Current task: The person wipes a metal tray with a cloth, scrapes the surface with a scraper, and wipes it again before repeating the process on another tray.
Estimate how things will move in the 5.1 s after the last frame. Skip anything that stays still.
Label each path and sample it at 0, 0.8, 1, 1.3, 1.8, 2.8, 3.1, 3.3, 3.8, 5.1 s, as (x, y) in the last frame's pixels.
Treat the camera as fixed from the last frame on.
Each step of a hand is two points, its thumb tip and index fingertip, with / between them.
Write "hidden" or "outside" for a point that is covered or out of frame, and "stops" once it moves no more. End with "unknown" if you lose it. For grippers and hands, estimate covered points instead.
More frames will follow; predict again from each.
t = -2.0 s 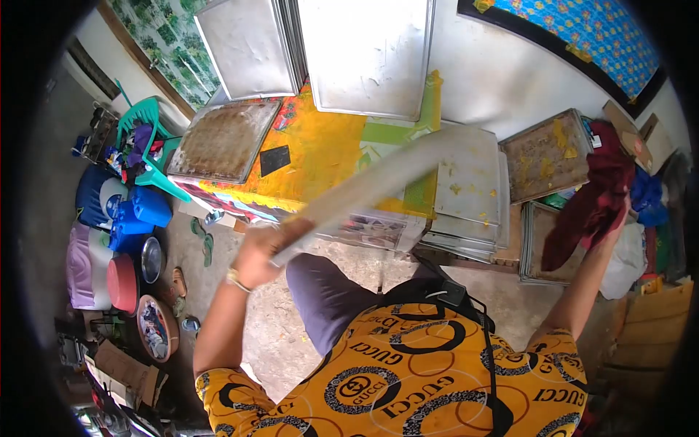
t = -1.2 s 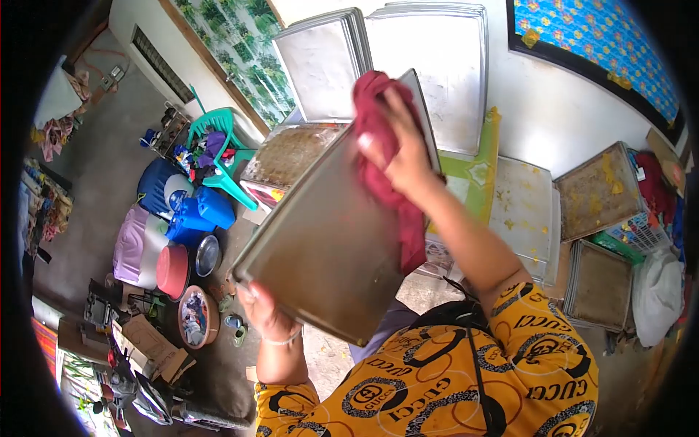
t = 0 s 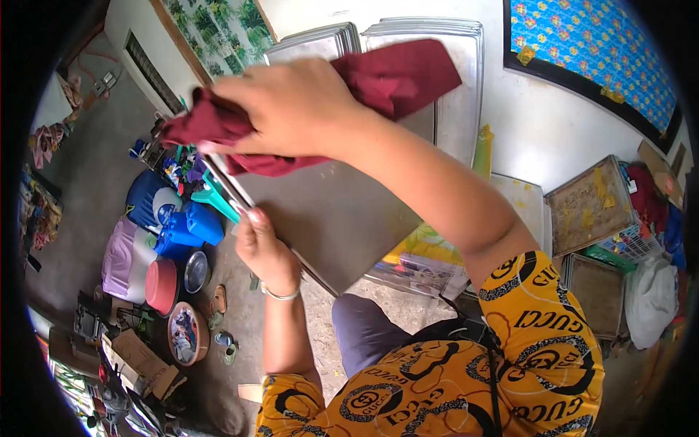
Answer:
metal baking tray: (344, 191) (323, 182) (324, 181) (331, 186) (283, 188) (306, 199) (391, 214) (416, 235) (396, 239) (395, 235)
maroon cloth: (311, 109) (402, 103) (429, 162) (436, 207) (420, 192) (394, 192) stops
flat black scraper: (337, 202) (337, 202) (337, 202) (337, 202) (337, 202) (337, 202) (337, 202) (337, 202) (337, 202) (416, 167)
left hand: (255, 209)/(271, 220) (274, 241)/(285, 248) (272, 240)/(283, 245) (292, 248)/(298, 248) (234, 259)/(253, 226) (234, 266)/(247, 241) (345, 251)/(359, 239) (384, 266)/(398, 262) (393, 293)/(409, 287) (352, 286)/(366, 276)
right hand: (223, 151)/(240, 99) (386, 86)/(394, 88) (418, 145)/(423, 142) (435, 187)/(441, 184) (409, 172)/(435, 174) (446, 192)/(442, 192) (488, 207)/(478, 207) (497, 217)/(493, 218) (394, 202)/(393, 192) (419, 165)/(416, 163)

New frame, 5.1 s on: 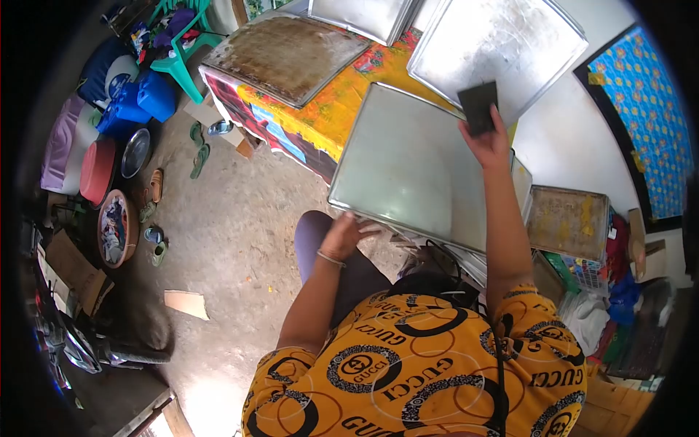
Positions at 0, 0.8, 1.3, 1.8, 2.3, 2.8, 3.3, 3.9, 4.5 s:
metal baking tray: (421, 166) (444, 191) (441, 188) (442, 191) (442, 191) (446, 190) (452, 191) (445, 189) (439, 187)
flat black scraper: (478, 107) (419, 204) (407, 216) (419, 167) (444, 150) (474, 173) (455, 173) (434, 115) (380, 91)
left hand: (350, 210)/(364, 200) (382, 250)/(391, 234) (380, 250)/(390, 234) (382, 252)/(390, 237) (380, 251)/(388, 236) (383, 251)/(389, 236) (386, 252)/(393, 237) (376, 246)/(388, 237) (386, 222)/(390, 219)
right hand: (489, 108)/(482, 104) (421, 226)/(411, 205) (412, 218)/(406, 197) (424, 176)/(424, 166) (434, 160)/(434, 155) (475, 177)/(474, 174) (475, 175)/(474, 172) (446, 126)/(432, 109) (430, 107)/(438, 100)

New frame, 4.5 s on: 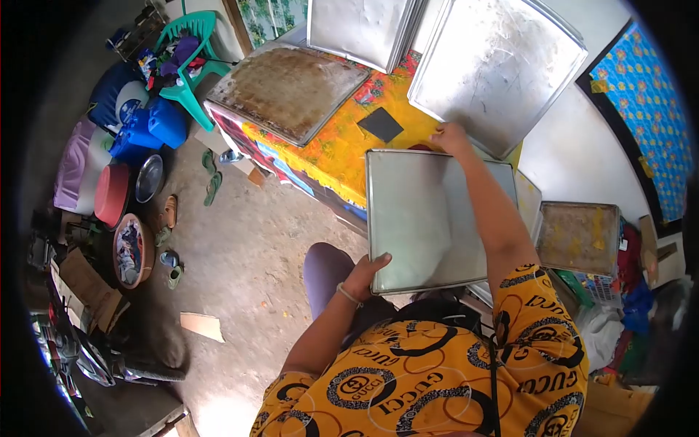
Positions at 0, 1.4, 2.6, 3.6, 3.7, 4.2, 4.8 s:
metal baking tray: (439, 221) (282, 225) (418, 231) (410, 235) (411, 236) (421, 237) (427, 236)
maroon cloth: (421, 147) (521, 183) (373, 252) (474, 182) (484, 198) (506, 279) (528, 216)
left hand: (388, 257)/(393, 253) (252, 372)/(235, 343) (374, 299)/(372, 288) (366, 296)/(364, 285) (366, 296)/(363, 285) (369, 298)/(367, 286) (354, 278)/(373, 268)
right hand: (429, 137)/(438, 129) (545, 171)/(530, 165) (353, 283)/(338, 256) (464, 175)/(473, 161) (475, 189)/(485, 174) (504, 273)/(512, 266) (555, 207)/(541, 204)

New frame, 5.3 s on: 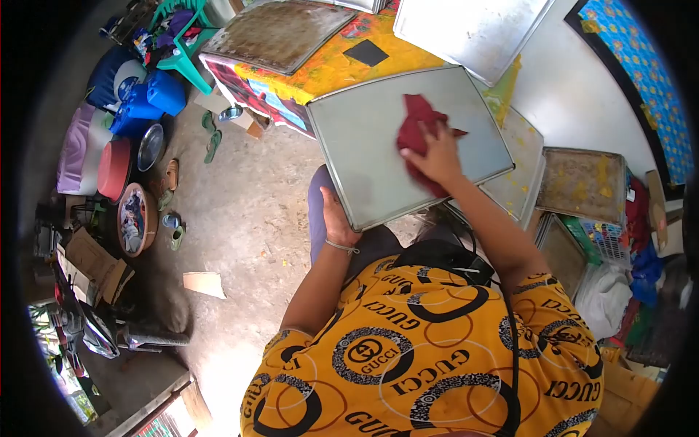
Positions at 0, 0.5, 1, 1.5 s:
metal baking tray: (406, 144) (410, 136) (410, 133) (337, 108)
maroon cloth: (424, 142) (358, 213) (526, 179) (504, 116)
left hand: (322, 186)/(353, 175) (310, 185)/(346, 172) (348, 184)/(350, 167) (240, 233)/(235, 200)
right hand: (406, 153)/(424, 123) (382, 236)/(357, 218) (522, 188)/(519, 175) (501, 114)/(507, 86)

